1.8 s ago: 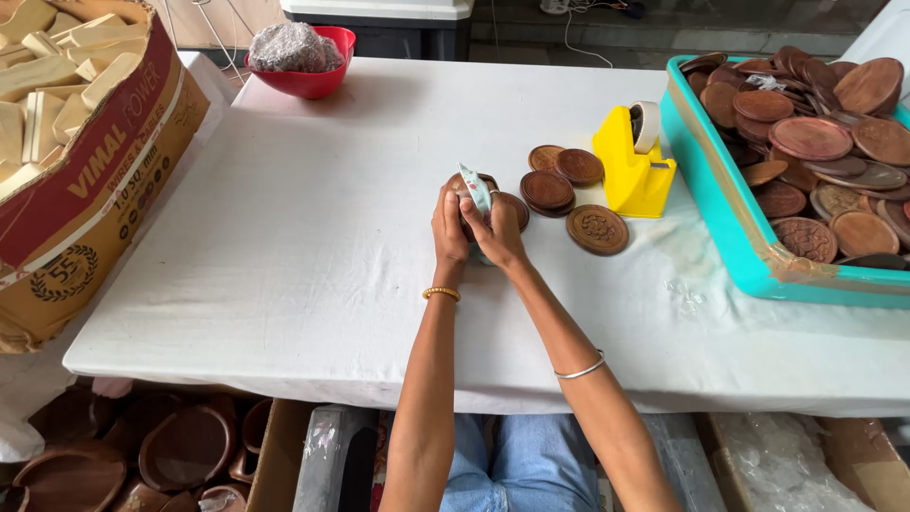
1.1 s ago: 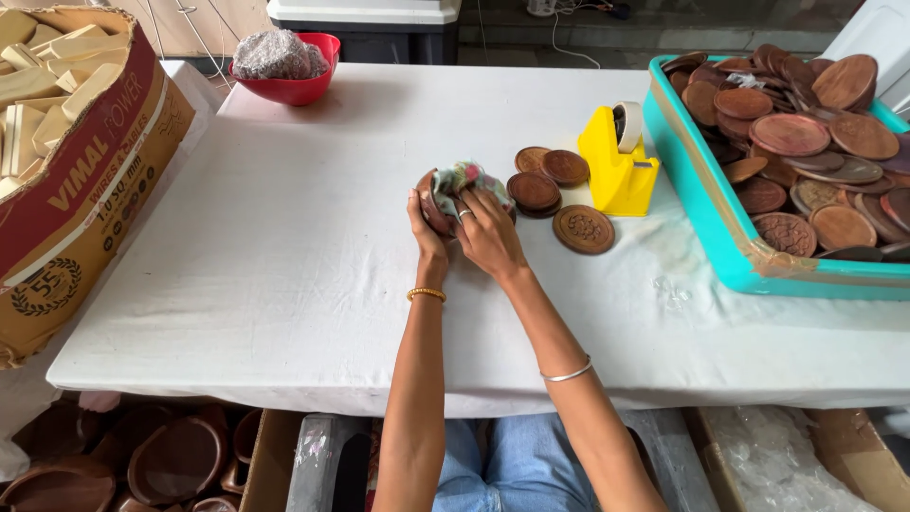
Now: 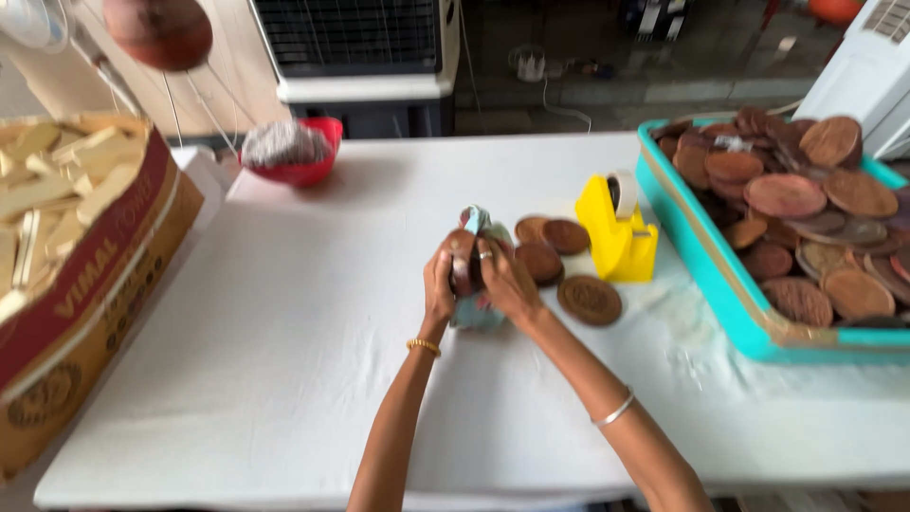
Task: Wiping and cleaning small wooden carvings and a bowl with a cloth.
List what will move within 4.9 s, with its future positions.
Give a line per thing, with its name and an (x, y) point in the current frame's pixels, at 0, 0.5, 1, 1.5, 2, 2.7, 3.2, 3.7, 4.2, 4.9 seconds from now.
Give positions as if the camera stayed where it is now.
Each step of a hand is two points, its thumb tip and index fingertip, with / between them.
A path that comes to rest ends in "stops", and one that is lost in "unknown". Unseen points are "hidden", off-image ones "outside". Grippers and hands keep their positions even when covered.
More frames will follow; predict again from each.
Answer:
small wooden bowl: (462, 262) (476, 318) (490, 352) (422, 295) (409, 275) (420, 263) (440, 256) (431, 241) (427, 239) (442, 242)
light blue floral cloth: (482, 263) (502, 339) (537, 375) (455, 362) (492, 261) (458, 309) (462, 310) (467, 253) (459, 252) (470, 290)
left hand: (443, 251)/(460, 233) (449, 309)/(479, 287) (462, 340)/(499, 314) (399, 287)/(416, 255) (369, 257)/(403, 246) (414, 255)/(434, 241) (405, 241)/(445, 233) (393, 231)/(430, 219) (386, 223)/(430, 209) (432, 242)/(436, 203)
right hand: (486, 276)/(483, 239) (486, 355)/(472, 325) (531, 378)/(521, 369) (429, 328)/(430, 319) (477, 245)/(482, 228) (457, 292)/(441, 269) (467, 299)/(456, 279) (459, 270)/(464, 245) (438, 304)/(432, 262) (457, 303)/(454, 252)

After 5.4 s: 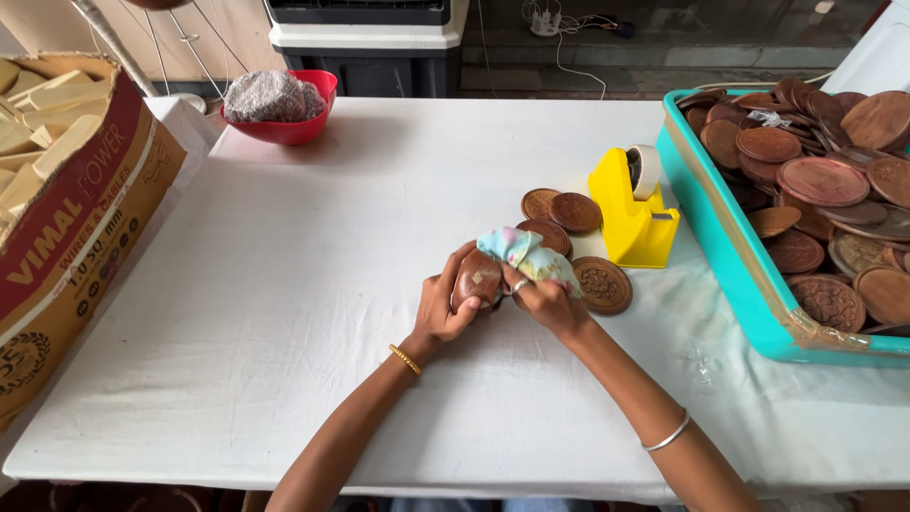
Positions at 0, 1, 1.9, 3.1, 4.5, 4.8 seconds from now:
small wooden bowl: (478, 280) (427, 248) (469, 258) (467, 259) (464, 264) (464, 268)
light blue floral cloth: (526, 257) (486, 277) (499, 262) (486, 294) (473, 294) (508, 272)
left hand: (474, 291)/(478, 242) (379, 248)/(395, 224) (445, 236)/(469, 231) (441, 249)/(465, 229) (435, 251)/(471, 243) (436, 248)/(471, 246)
right hand: (514, 278)/(506, 261) (474, 287)/(476, 261) (482, 302)/(473, 287) (466, 294)/(464, 283) (464, 302)/(458, 283) (497, 282)/(481, 276)

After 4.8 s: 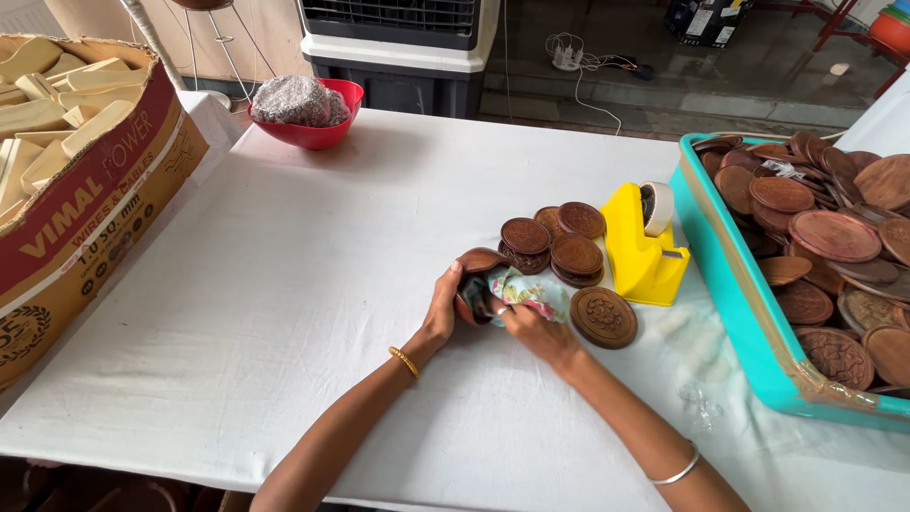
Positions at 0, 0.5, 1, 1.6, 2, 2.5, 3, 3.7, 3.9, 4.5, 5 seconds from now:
small wooden bowl: (479, 284) (475, 273) (461, 275) (486, 273) (463, 269) (485, 275) (472, 281) (463, 274) (473, 280) (475, 279) (483, 286)
light blue floral cloth: (522, 293) (479, 301) (479, 298) (489, 309) (494, 291) (484, 317) (507, 302) (507, 308) (516, 304) (512, 318) (523, 324)
left hand: (454, 262)/(488, 263) (438, 260)/(479, 264) (424, 259)/(461, 254) (462, 270)/(478, 238) (427, 252)/(465, 247) (466, 279)/(480, 243) (436, 257)/(481, 252) (431, 263)/(466, 249) (440, 261)/(477, 254) (443, 264)/(477, 256) (460, 274)/(484, 258)
right hand: (510, 302)/(495, 294) (483, 318)/(463, 289) (487, 324)/(467, 300) (472, 323)/(480, 311) (498, 312)/(480, 294) (474, 325)/(480, 295) (509, 309)/(479, 301) (505, 312)/(476, 293) (503, 313)/(488, 295) (506, 326)/(485, 307) (490, 346)/(484, 316)

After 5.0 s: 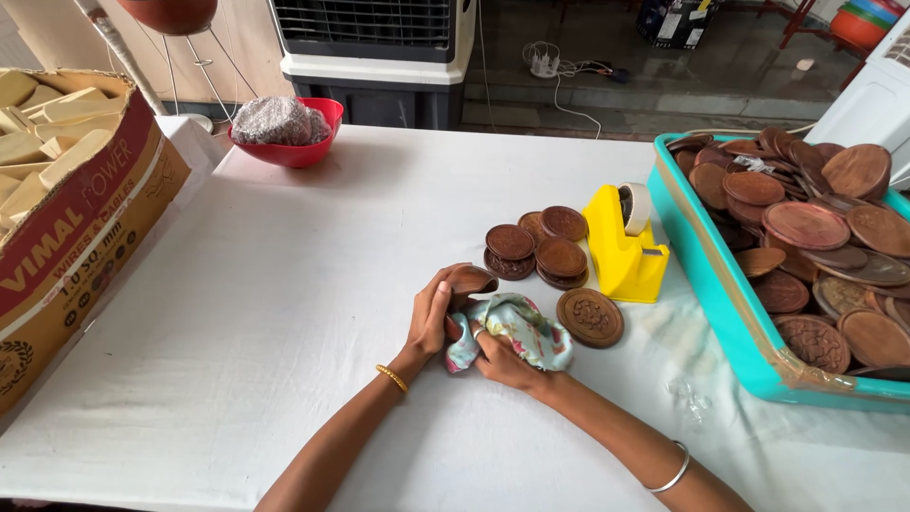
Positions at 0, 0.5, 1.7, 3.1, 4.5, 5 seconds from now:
small wooden bowl: (466, 293) (451, 286) (416, 270) (481, 312) (473, 311) (468, 303)
light blue floral cloth: (509, 329) (508, 323) (538, 354) (498, 293) (508, 305) (486, 326)
left hand: (442, 283)/(466, 266) (420, 273)/(453, 264) (391, 263)/(406, 258) (479, 324)/(482, 263) (464, 314)/(489, 277) (451, 301)/(479, 264)
right hand: (478, 353)/(470, 324) (483, 326)/(461, 312) (523, 334)/(498, 311) (510, 301)/(493, 306) (499, 316)/(496, 321) (482, 346)/(474, 321)

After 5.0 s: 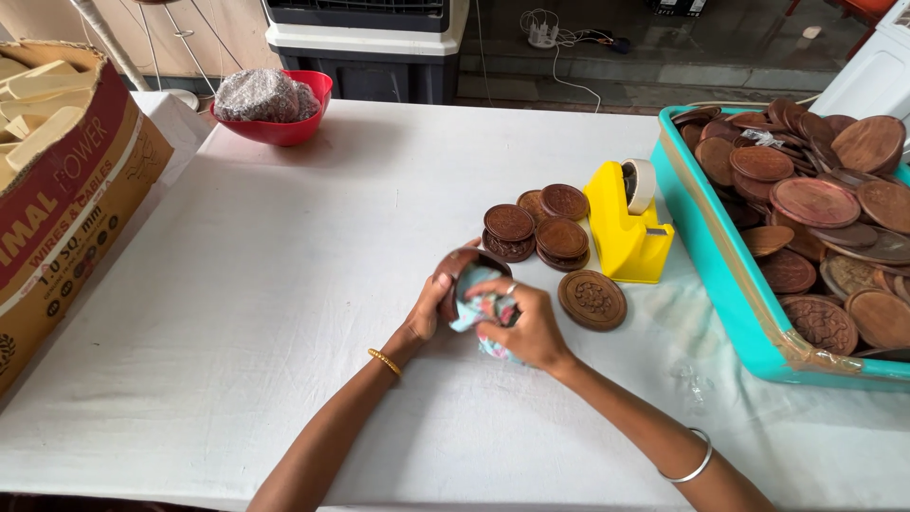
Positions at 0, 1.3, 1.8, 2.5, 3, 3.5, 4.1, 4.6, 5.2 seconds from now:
small wooden bowl: (466, 282) (475, 284) (466, 271) (491, 309) (485, 301) (482, 301) (496, 310) (487, 299) (496, 300)
light blue floral cloth: (485, 304) (491, 298) (488, 295) (506, 322) (498, 301) (495, 343) (511, 286) (499, 338) (514, 282)
left hand: (449, 280)/(477, 240) (475, 298)/(483, 246) (469, 293)/(454, 230) (489, 360)/(502, 292) (474, 311)/(494, 263) (495, 329)/(484, 252) (510, 354)/(495, 261) (493, 332)/(490, 256) (509, 350)/(490, 253)
right hand: (480, 325)/(472, 300) (497, 296)/(502, 287) (481, 337)/(485, 309) (512, 312)/(493, 310) (496, 315)/(507, 319) (488, 324)/(495, 334) (500, 316)/(509, 299) (495, 320)/(498, 323) (492, 311)/(523, 264)

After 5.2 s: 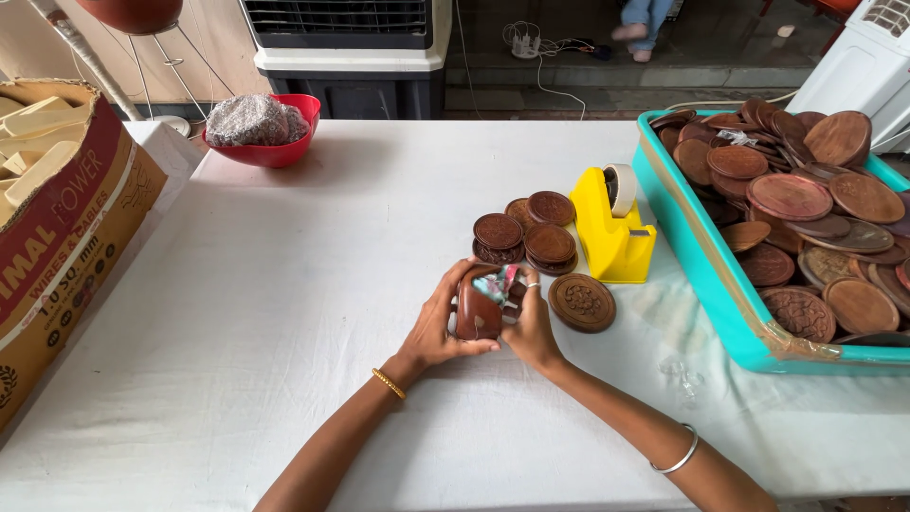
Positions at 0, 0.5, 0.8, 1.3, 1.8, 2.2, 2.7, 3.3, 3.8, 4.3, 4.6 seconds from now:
small wooden bowl: (482, 304) (476, 298) (468, 290) (470, 303) (479, 295) (469, 288) (473, 284) (473, 297) (499, 309) (492, 284) (492, 300)
light blue floral cloth: (499, 286) (517, 278) (487, 284) (499, 306) (516, 288) (493, 325) (527, 272) (458, 293) (519, 288) (468, 296) (501, 290)
left hand: (497, 353)/(474, 259) (492, 345)/(457, 251) (489, 338)/(457, 248) (485, 346)/(469, 252) (485, 340)/(466, 250) (485, 331)/(463, 250) (480, 309)/(454, 261) (470, 304)/(463, 275) (494, 334)/(495, 289) (493, 317)/(489, 301) (493, 327)/(495, 315)
right hand: (479, 315)/(508, 268) (509, 285)/(528, 259) (470, 325)/(486, 270) (468, 322)/(486, 296) (506, 288)/(502, 290) (486, 313)/(480, 303) (510, 280)/(528, 273) (454, 357)/(451, 314) (517, 272)/(511, 273) (462, 321)/(454, 299) (483, 285)/(488, 273)

